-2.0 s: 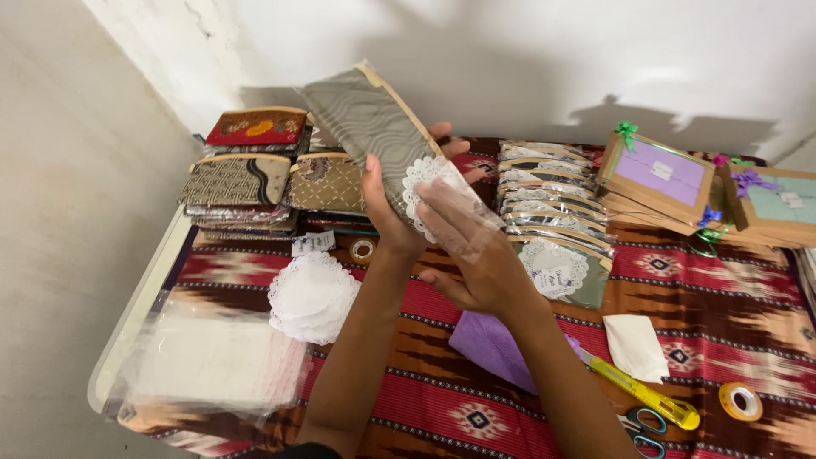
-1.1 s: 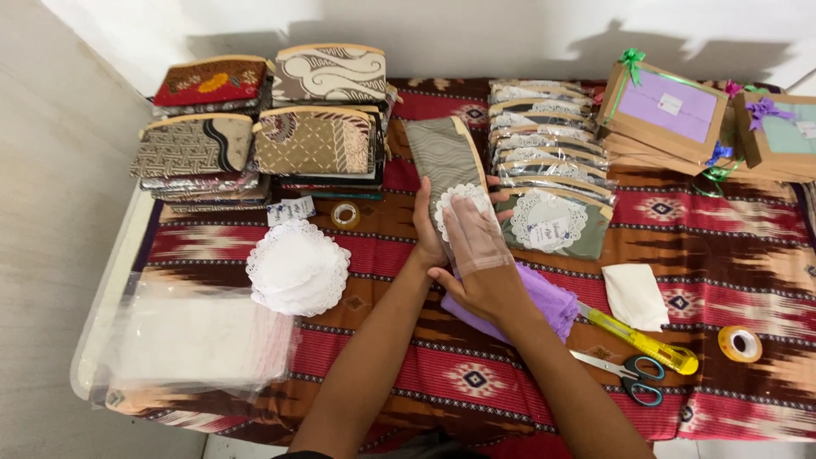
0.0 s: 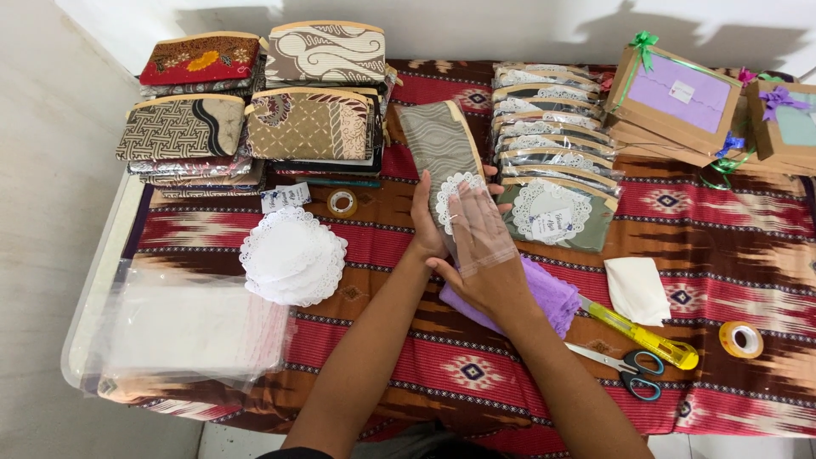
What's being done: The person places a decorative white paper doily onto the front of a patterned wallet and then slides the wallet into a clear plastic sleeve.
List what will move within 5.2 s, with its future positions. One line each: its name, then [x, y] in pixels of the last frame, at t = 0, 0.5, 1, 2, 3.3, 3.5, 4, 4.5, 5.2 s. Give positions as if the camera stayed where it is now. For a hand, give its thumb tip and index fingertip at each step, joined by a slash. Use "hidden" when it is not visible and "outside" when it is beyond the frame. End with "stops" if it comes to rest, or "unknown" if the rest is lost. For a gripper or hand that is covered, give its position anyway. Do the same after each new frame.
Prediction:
grey-green patterned wallet in clear sleeve: [444, 158] [436, 155] [442, 156] [440, 155] [440, 154] [443, 153] [437, 154] stops
white paper doily: [463, 203] [455, 200] [460, 198] [457, 194] [456, 190] [459, 189] [451, 186] [439, 183] [445, 182]
left hand: [430, 178]/[483, 158] [415, 175]/[484, 153] [419, 179]/[489, 169] [416, 179]/[489, 171] [423, 189]/[485, 165] [421, 192]/[489, 169] [409, 170]/[480, 158] [398, 166]/[464, 150] [399, 173]/[481, 162]

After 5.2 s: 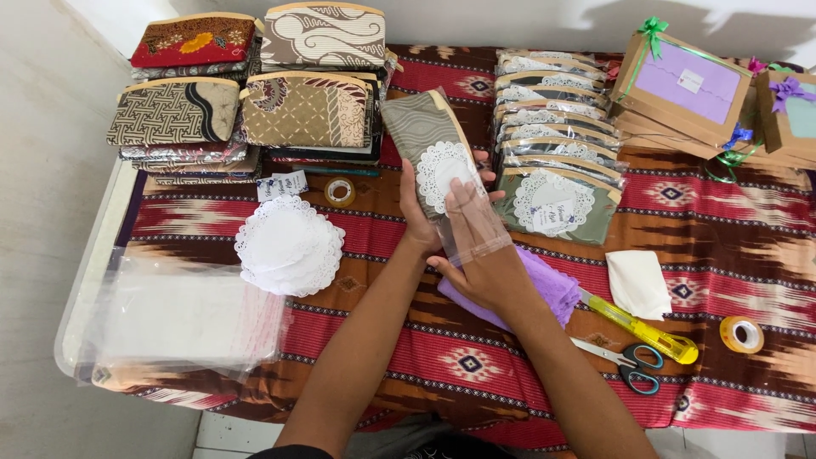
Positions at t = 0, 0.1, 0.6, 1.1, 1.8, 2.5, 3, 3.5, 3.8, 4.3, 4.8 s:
grey-green patterned wallet in clear sleeve: [432, 148] [432, 148] [442, 148] [449, 149] [443, 149] [443, 152] [443, 153] [433, 150] [448, 145] [462, 151] [456, 152]
white paper doily: [446, 175] [446, 175] [457, 176] [460, 171] [455, 171] [455, 169] [456, 167] [442, 161] [459, 158] [475, 159] [465, 159]
left hand: [399, 165]/[484, 154] [402, 163]/[484, 154] [418, 158]/[491, 154] [421, 164]/[492, 155] [407, 162]/[489, 151] [418, 166]/[494, 155] [423, 169]/[497, 157] [397, 157]/[467, 134] [427, 146]/[482, 132] [453, 143]/[501, 135] [438, 148]/[488, 134]
right hand: [423, 259]/[446, 192] [426, 258]/[446, 194] [424, 254]/[447, 189] [425, 250]/[448, 189] [433, 249]/[448, 192] [429, 255]/[448, 194] [430, 252]/[449, 193] [419, 266]/[441, 248] [432, 301]/[440, 298] [315, 233]/[310, 225] [315, 196]/[298, 186]

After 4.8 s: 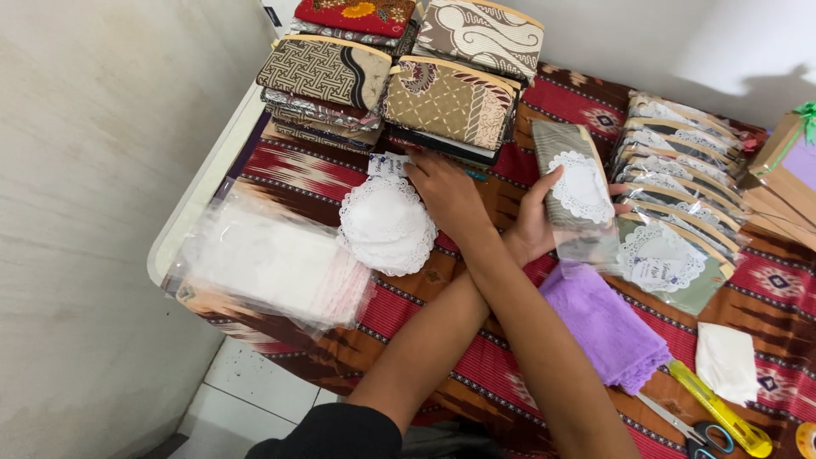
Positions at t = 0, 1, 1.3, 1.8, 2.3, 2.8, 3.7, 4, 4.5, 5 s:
grey-green patterned wallet in clear sleeve: [573, 176] [577, 177] [571, 172] [573, 177] [588, 177] [592, 179] [592, 174] [585, 171] [595, 179] [613, 190]
white paper doily: [580, 185] [584, 187] [577, 186] [580, 183] [596, 187] [603, 189] [602, 187] [594, 183] [603, 191] [613, 203]
small printed thank-you card: [389, 164] [418, 160] [482, 263] [622, 276] [640, 240] [637, 229] [623, 202] [615, 197] [612, 191] [628, 205]
left hand: [560, 167]/[608, 167] [556, 167]/[616, 171] [540, 164]/[606, 169] [549, 165]/[606, 169] [567, 169]/[626, 175] [581, 173]/[639, 183] [593, 185]/[626, 167] [577, 181]/[612, 155] [589, 183]/[624, 171] [592, 181]/[649, 186]
right hand: [418, 180]/[405, 166] [436, 173]/[433, 172] [499, 284]/[500, 282] [622, 296]/[621, 300] [646, 263]/[636, 269] [640, 257]/[637, 262] [600, 267]/[610, 232] [590, 272]/[607, 235] [585, 272]/[604, 231] [657, 257]/[671, 242]

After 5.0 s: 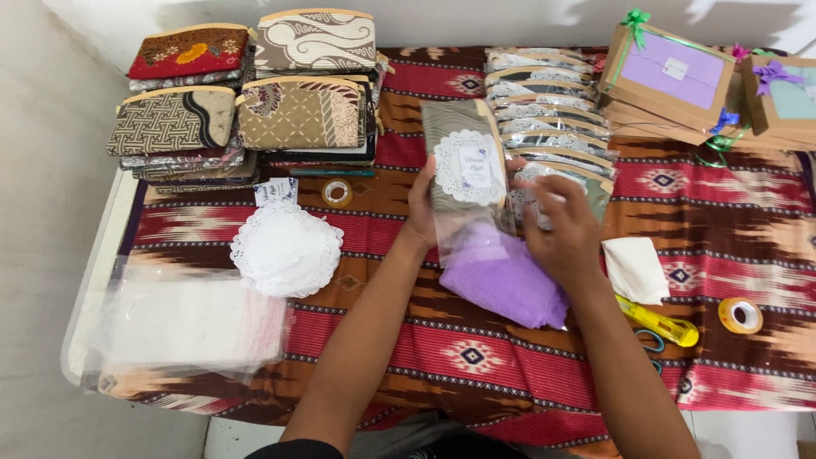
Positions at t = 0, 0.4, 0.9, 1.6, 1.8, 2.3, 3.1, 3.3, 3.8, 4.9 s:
grey-green patterned wallet in clear sleeve: [464, 156] [488, 179] [502, 223] [501, 221] [496, 218] [501, 215] [504, 219] [504, 220] [512, 199] [509, 221]
white paper doily: [468, 167] [489, 187] hidden hidden hidden hidden hidden hidden hidden hidden
small printed thank-you card: [476, 166] [499, 187] hidden hidden hidden hidden hidden hidden hidden hidden
left hand: [440, 154]/[495, 141] [445, 155]/[492, 148] [448, 150]/[487, 165] [496, 186]/[491, 180] [496, 190]/[484, 178] [502, 194]/[494, 169] [495, 181]/[498, 176] [493, 178]/[499, 175] [495, 182]/[495, 174] [502, 183]/[495, 181]
right hand: [526, 201]/[528, 185] [525, 215]/[520, 218] [564, 190]/[566, 196] [528, 198]/[529, 199] [526, 203]/[530, 207] [534, 196]/[534, 201] [531, 193]/[532, 196] [530, 206]/[535, 211] [546, 185]/[541, 188] [527, 202]/[537, 200]

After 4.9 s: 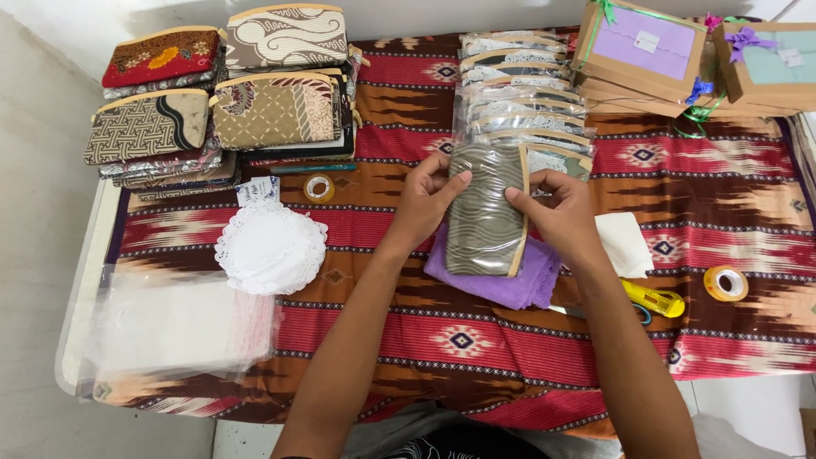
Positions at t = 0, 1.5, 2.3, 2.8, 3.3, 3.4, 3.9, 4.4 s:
grey-green patterned wallet in clear sleeve: [487, 210] [482, 235] [483, 235] [481, 239] [484, 238] [485, 235] [502, 259] [540, 146]
left hand: [476, 173]/[470, 171] [457, 161]/[465, 171] [456, 161]/[461, 152] [456, 161]/[456, 169] [476, 186]/[458, 156] [479, 189]/[463, 157] [488, 214]/[490, 175] [443, 152]/[466, 156]
right hand: [503, 191]/[514, 187] [528, 171]/[526, 175] [528, 173]/[525, 165] [534, 180]/[520, 184] [505, 195]/[527, 169] [507, 190]/[530, 168] [531, 220]/[532, 166] [586, 161]/[598, 130]

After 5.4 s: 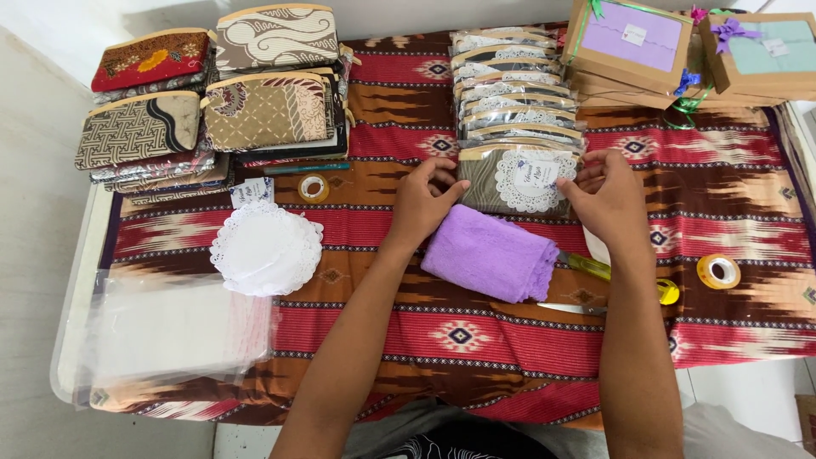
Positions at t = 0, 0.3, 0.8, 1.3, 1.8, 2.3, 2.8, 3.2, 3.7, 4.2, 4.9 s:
empty clear plastic sleeve: [181, 329] [181, 329] [181, 329] [181, 329] [181, 329] [181, 329] [158, 331] [146, 318] [327, 165] [299, 145] [397, 157]
left hand: [464, 185]/[453, 168] [464, 179]/[454, 170] [456, 178]/[455, 170] [457, 184]/[454, 178] [438, 188]/[432, 185] [437, 188]/[435, 180] [439, 188]/[437, 175] [436, 175]/[435, 160] [377, 194]/[318, 98] [262, 156]/[244, 107] [391, 164]/[374, 154]
right hand: [561, 186]/[585, 161] [569, 168]/[594, 154] [517, 186]/[533, 175] [393, 276]/[389, 271] [248, 353]/[228, 330] [235, 355]/[239, 348] [226, 347]/[221, 348] [203, 269]/[196, 266] [356, 107]/[345, 90] [345, 115]/[345, 95] [141, 181]/[112, 103]

